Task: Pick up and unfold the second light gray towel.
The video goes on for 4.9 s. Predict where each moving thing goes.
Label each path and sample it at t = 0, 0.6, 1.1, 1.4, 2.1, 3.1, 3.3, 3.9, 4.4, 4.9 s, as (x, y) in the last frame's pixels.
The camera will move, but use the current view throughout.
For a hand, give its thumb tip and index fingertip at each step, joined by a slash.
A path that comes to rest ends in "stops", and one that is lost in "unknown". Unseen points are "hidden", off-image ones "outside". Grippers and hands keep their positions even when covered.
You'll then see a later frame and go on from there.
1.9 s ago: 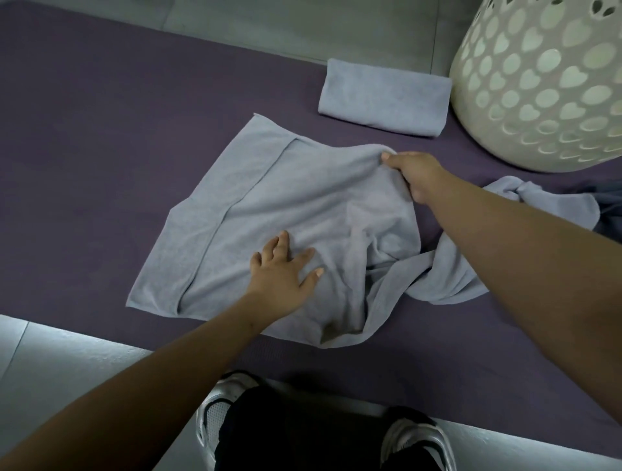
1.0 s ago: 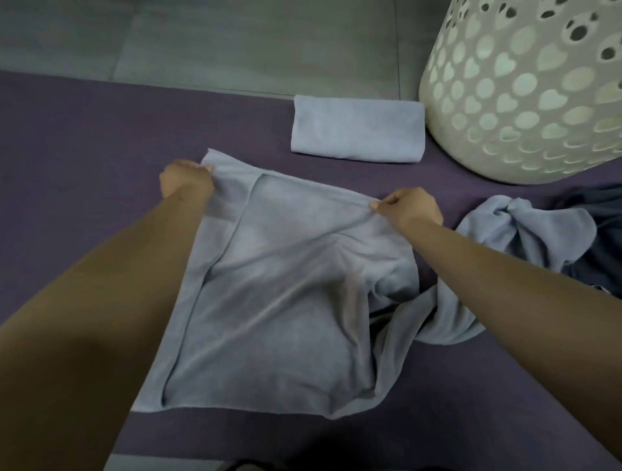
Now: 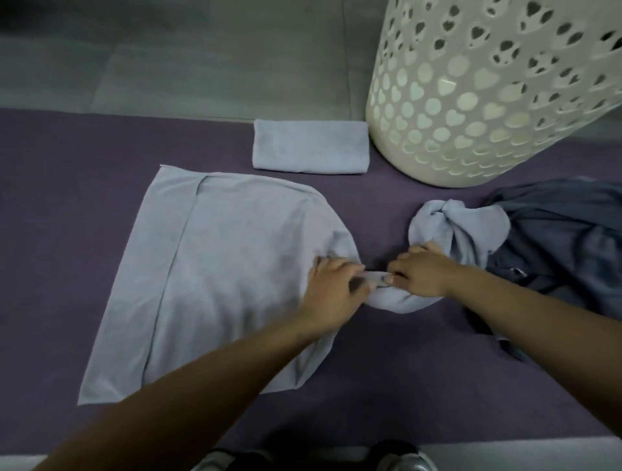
light gray towel with white logo: (262, 272) (267, 269) (396, 307) (451, 304) (473, 304) (471, 307) (490, 313) (583, 291) (525, 285) (273, 278)
left hand: (373, 281)/(364, 272) (400, 279)/(387, 284) (554, 188)/(565, 205) outside (619, 212)/(573, 196) outside outside/(588, 242) outside outside/(619, 121) (245, 133)/(248, 133)
right hand: (383, 276)/(391, 283) (407, 282)/(422, 276) (583, 218)/(540, 230) outside outside outside outside outside outside (317, 186)/(341, 224)

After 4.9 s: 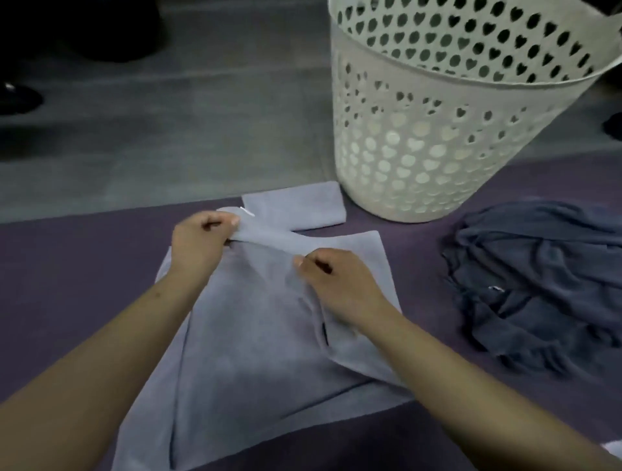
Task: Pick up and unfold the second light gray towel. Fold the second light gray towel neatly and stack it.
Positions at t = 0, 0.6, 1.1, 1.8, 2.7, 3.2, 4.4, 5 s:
light gray towel with white logo: (272, 335) (275, 338) (278, 326) (284, 325) (272, 324) (270, 328) (267, 329) (263, 330)
left hand: (234, 219)/(236, 218) (183, 276)/(169, 294) (168, 252)/(165, 248) (173, 247)/(165, 258) (177, 362)/(182, 369) (182, 378)/(192, 378) (123, 444)/(119, 456) (111, 454)/(112, 466)
right hand: (295, 255)/(318, 282) (298, 262)/(293, 248) (335, 242)/(347, 243) (351, 237)/(356, 221) (365, 384)/(377, 388) (386, 396)/(392, 393) (393, 440)/(391, 430) (396, 443)/(390, 437)

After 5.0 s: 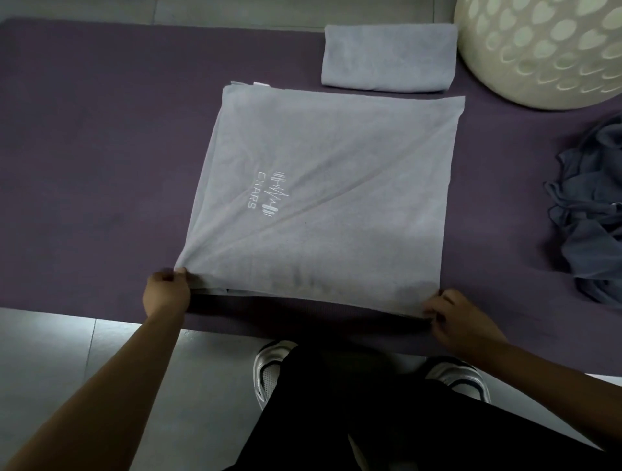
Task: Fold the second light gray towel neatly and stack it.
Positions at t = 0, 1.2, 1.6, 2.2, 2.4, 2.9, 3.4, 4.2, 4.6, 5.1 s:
light gray towel with white logo: (326, 194) (329, 201) (331, 204) (333, 204) (335, 207) (329, 208) (327, 206) (332, 202) (340, 197) (397, 194)
left hand: (179, 265)/(180, 275) (207, 283)/(187, 273) (221, 208)/(213, 222) (222, 161)/(220, 183) (225, 145)/(223, 157) (233, 99)/(224, 108) (224, 81)/(205, 92) (220, 263)/(195, 250) (256, 240)/(240, 219) (436, 277)/(432, 248)
right hand: (434, 324)/(430, 319) (428, 317)/(435, 274) (404, 270)/(405, 240) (384, 220)/(385, 196) (398, 172)/(401, 143) (444, 111)/(451, 114) (439, 88)/(457, 88) (408, 282)/(422, 252) (403, 276)/(404, 253) (430, 254)/(430, 267)

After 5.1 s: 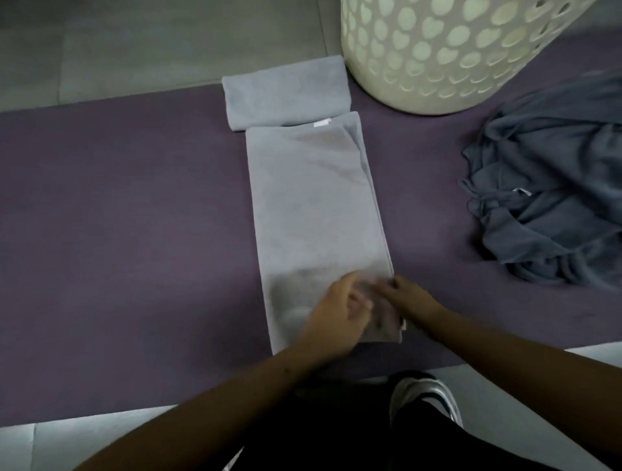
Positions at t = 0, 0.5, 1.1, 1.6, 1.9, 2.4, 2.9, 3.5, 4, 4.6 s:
light gray towel with white logo: (319, 223) (320, 225) (325, 234) (342, 238) (336, 239) (312, 256) (317, 252) (309, 244) (289, 208) (292, 225)
left hand: (368, 298)/(362, 269) (304, 330)/(298, 293) (293, 291)/(286, 293) (276, 196)/(252, 201) (258, 179)/(245, 173) (199, 235)/(192, 238) (228, 175)/(223, 176) (227, 164)/(218, 160) (177, 192)/(171, 187) (166, 222)/(161, 228)
right hand: (363, 275)/(371, 284) (394, 285)/(401, 285) (404, 291)/(412, 288) (428, 293)/(435, 292) (427, 282)/(437, 285) (407, 234)/(414, 238) (424, 237)/(418, 235) (422, 219)/(415, 221) (409, 150)/(403, 169) (421, 176)/(427, 185)

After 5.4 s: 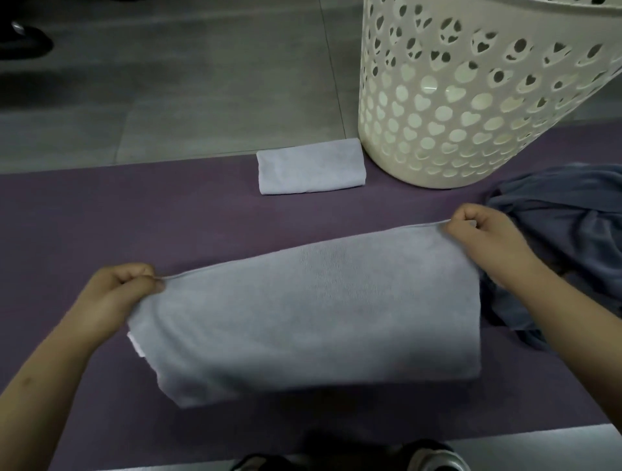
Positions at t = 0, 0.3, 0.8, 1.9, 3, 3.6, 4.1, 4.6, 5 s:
light gray towel with white logo: (313, 316) (322, 339) (321, 338) (318, 340) (318, 341) (382, 334) (379, 333) (376, 333) (351, 293)
left hand: (168, 281)/(141, 299) (227, 291)/(219, 301) (222, 294)/(220, 301) (206, 376)/(204, 391) (246, 340)/(230, 325) (382, 334)/(387, 306) (356, 341)/(357, 294) (358, 292)/(344, 283) (309, 308)/(292, 306)
right hand: (442, 224)/(452, 235) (405, 261)/(414, 272) (407, 260)/(405, 262) (426, 346)/(438, 357) (391, 361)/(391, 326) (403, 327)/(418, 322) (412, 315)/(427, 309) (415, 344)/(421, 332) (392, 244)/(397, 225)

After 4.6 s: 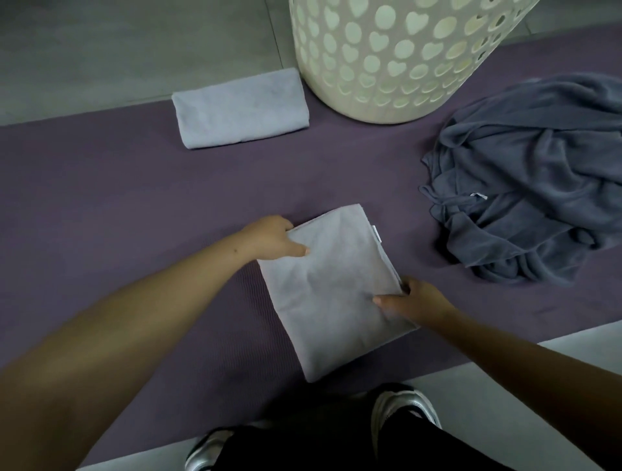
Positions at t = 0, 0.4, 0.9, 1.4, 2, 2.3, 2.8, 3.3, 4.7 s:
light gray towel with white logo: (332, 289) (302, 252) (299, 254) (298, 254) (298, 250) (296, 247) (298, 246) (294, 233) (291, 229)
left hand: (309, 249)/(295, 242) (256, 274)/(239, 274) (290, 280)/(274, 238) (274, 245)/(245, 216) (298, 313)/(306, 280) (307, 321)/(310, 271) (286, 261)/(289, 264) (251, 226)/(254, 232) (258, 230)/(239, 209)
right hand: (373, 295)/(379, 281) (342, 192)/(346, 170) (324, 254)/(332, 220) (317, 227)/(328, 190) (329, 304)/(323, 288) (321, 279)/(325, 268) (327, 249)/(349, 248) (340, 176)/(325, 207) (323, 208)/(332, 182)

